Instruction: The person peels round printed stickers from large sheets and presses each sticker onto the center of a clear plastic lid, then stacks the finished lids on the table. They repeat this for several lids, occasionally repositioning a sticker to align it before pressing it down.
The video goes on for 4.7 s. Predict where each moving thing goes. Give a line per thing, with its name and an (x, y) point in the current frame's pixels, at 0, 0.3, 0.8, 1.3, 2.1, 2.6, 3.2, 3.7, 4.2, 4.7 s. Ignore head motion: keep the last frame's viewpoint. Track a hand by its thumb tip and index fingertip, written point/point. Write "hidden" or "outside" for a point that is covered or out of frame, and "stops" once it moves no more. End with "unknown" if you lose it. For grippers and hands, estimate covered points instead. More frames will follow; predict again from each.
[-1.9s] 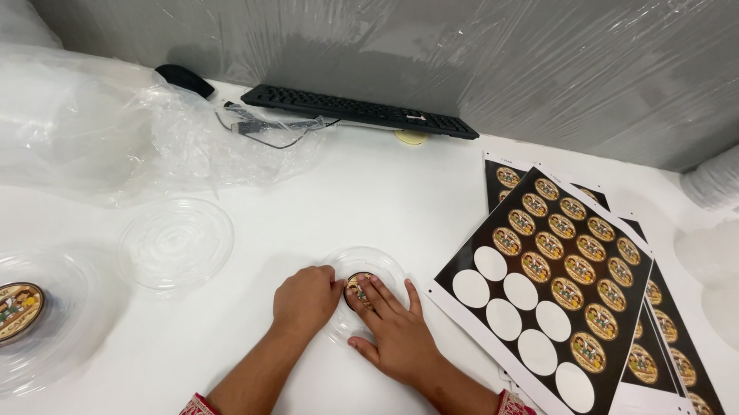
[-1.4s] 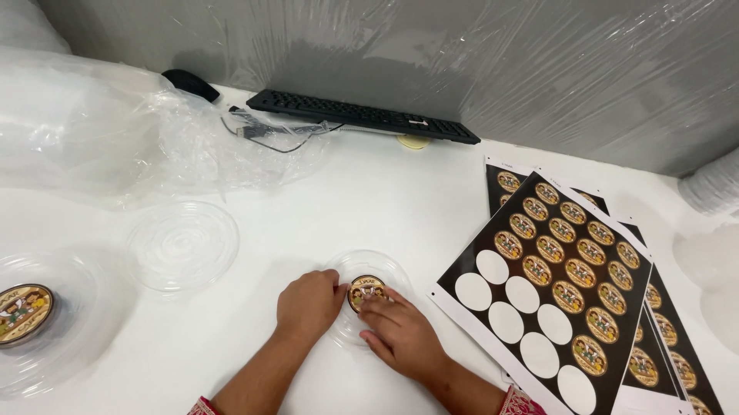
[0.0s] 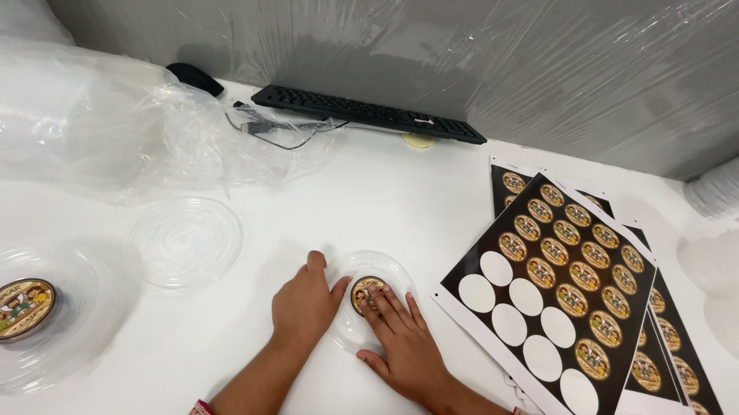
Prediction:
clear plastic lid with sticker: (371, 299) (374, 303) (381, 285) (382, 286) (379, 289) (378, 290) (377, 289) (356, 276) (180, 298) (25, 305)
left hand: (346, 281)/(321, 273) (347, 284)/(336, 263) (358, 279)/(362, 276) (363, 285)/(359, 280) (360, 281)/(358, 285) (358, 283)/(356, 280) (360, 284)/(354, 275) (321, 271)/(318, 254) (89, 361)/(80, 335) outside
right hand: (357, 351)/(365, 301) (388, 296)/(410, 263) (394, 284)/(416, 255) (382, 306)/(426, 242) (391, 288)/(416, 249) (392, 293)/(419, 247) (377, 307)/(424, 246) (405, 288)/(410, 258) (250, 269)/(245, 248) (93, 257)/(94, 242)

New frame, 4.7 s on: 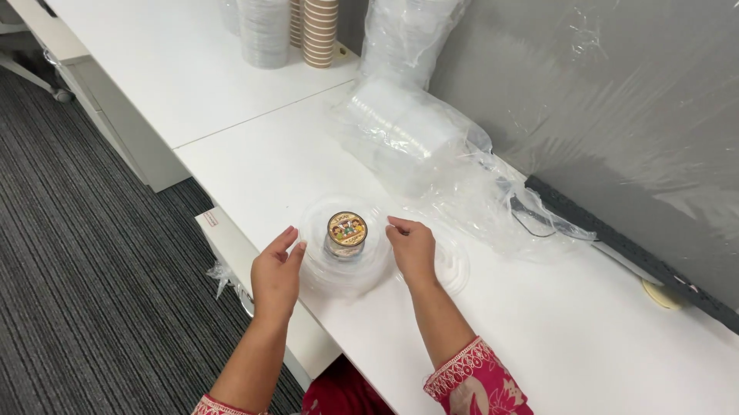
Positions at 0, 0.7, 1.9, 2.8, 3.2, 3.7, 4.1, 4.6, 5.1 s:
clear plastic lid: (439, 261) (439, 261) (525, 386) (532, 414) stops
left hand: (303, 244)/(297, 230) (312, 247)/(293, 224) (505, 368)/(498, 328) outside outside outside outside outside outside
right hand: (388, 228)/(390, 219) (374, 248)/(390, 224) outside outside outside outside outside outside outside

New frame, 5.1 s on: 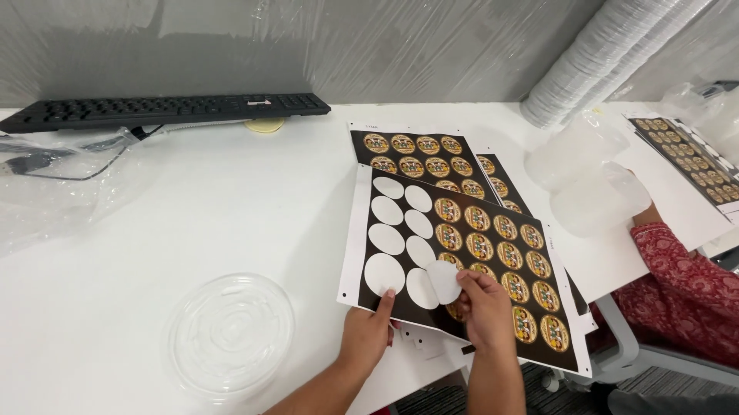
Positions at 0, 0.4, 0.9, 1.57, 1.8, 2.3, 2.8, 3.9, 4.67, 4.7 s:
round printed sticker: (445, 281) (430, 268) (294, 357) (225, 327) (230, 328) (236, 337) (234, 340) (231, 343) (222, 347) (222, 347)
left hand: (392, 291)/(394, 316) (409, 334)/(400, 361) (262, 370)/(260, 390) (193, 348)/(195, 360) (201, 345)/(200, 359) (208, 348)/(201, 361) (211, 350)/(202, 362) (213, 348)/(199, 360) (196, 369)/(174, 344) (196, 370)/(170, 338)
right hand: (462, 275)/(458, 276) (447, 280)/(453, 276) (308, 394)/(301, 384) (262, 317)/(261, 321) (262, 317)/(261, 321) (262, 327)/(271, 327) (261, 333)/(269, 332) (256, 336)/(266, 336) (260, 337)/(268, 318) (257, 343)/(265, 317)

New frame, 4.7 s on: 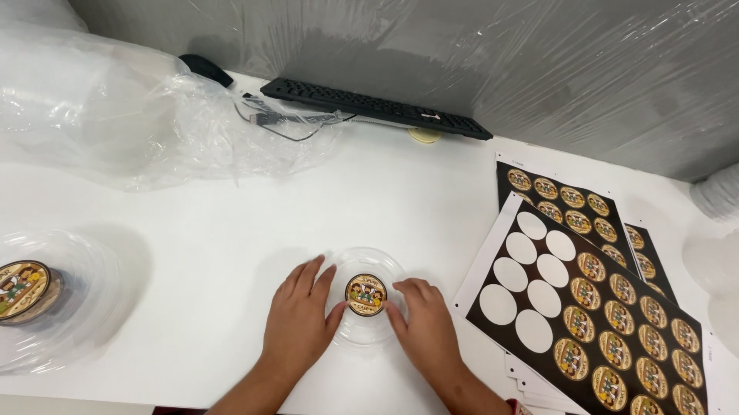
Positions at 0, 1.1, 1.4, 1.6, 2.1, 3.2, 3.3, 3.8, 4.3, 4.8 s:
clear plastic lid: (365, 297) (366, 291) (365, 291) (365, 287) (366, 287) (370, 299) (369, 301) (373, 300) (371, 300) (346, 282)
round printed sticker: (365, 295) (363, 290) (362, 290) (361, 286) (365, 285) (369, 302) (370, 303) (374, 301) (372, 301) (346, 283)
left hand: (343, 304)/(331, 272) (349, 314)/(333, 267) (350, 312)/(332, 266) (348, 310)/(330, 266) (346, 309)/(330, 266) (351, 296)/(340, 296) (352, 297)/(339, 298) (355, 303)/(350, 293) (352, 302)/(348, 294) (320, 280)/(317, 272)
right hand: (388, 303)/(398, 286) (351, 331)/(362, 278) (351, 328)/(364, 276) (345, 326)/(360, 275) (366, 304)/(376, 261) (377, 285)/(410, 264) (374, 286)/(411, 266) (375, 287)/(416, 257) (375, 285)/(409, 259) (372, 294)/(388, 249)

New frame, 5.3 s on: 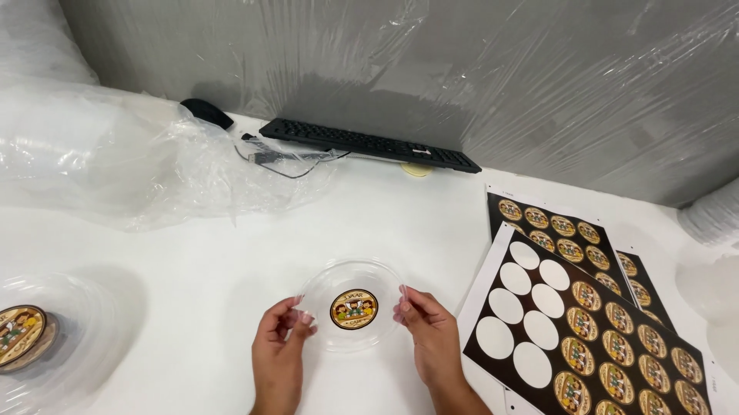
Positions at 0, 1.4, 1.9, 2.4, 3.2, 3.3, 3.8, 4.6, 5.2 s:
clear plastic lid: (353, 308) outside outside stops
round printed sticker: (353, 309) outside outside stops
clear plastic bag of lids: (144, 156) (144, 156) (144, 156) (144, 156) (105, 233) (84, 240) (100, 222) (128, 213) (123, 214)
stack of clear plastic lids: hidden hidden hidden hidden hidden hidden (44, 225) (147, 219) (188, 233)
left hand: (308, 317)/(305, 302) outside outside (255, 217)/(226, 181) (229, 354)/(228, 348) (233, 382)/(236, 368) (25, 300)/outside (73, 238)/(52, 193) (75, 208)/(84, 185)

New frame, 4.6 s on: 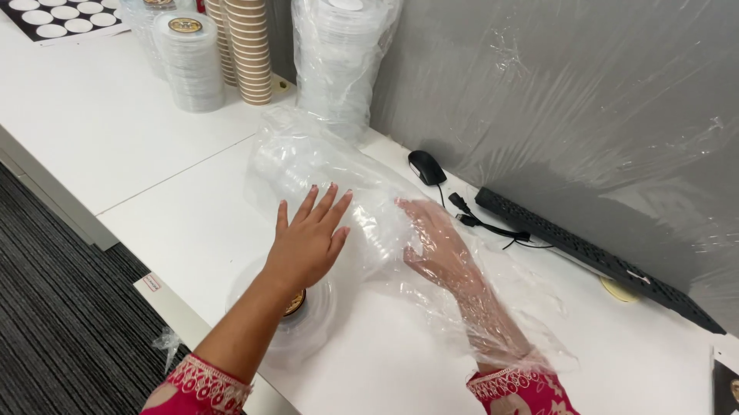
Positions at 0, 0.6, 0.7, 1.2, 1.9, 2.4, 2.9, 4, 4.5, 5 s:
clear plastic bag of lids: (364, 219) (363, 219) (356, 213) (349, 213) (355, 194) stops
stack of clear plastic lids: (387, 233) (409, 257) (438, 255) (616, 317) (432, 285) (431, 281) (430, 280) (432, 282) (426, 282) (424, 280)
left hand: (345, 227)/(347, 193) (345, 205)/(351, 190) (349, 201)/(349, 184) (397, 218)/(368, 184) (433, 347)/(406, 254) (425, 328)/(387, 265) (422, 324)/(386, 270) (425, 322)/(388, 270) (417, 306)/(377, 265) (412, 307)/(386, 268)
right hand: (407, 246)/(396, 202) (432, 301)/(433, 218) (460, 309)/(475, 226) (676, 363)/(659, 324) (463, 294)/(461, 314) (414, 329)/(417, 314) (416, 314)/(418, 311) (423, 310)/(425, 307) (422, 312)/(420, 307) (433, 301)/(431, 299)

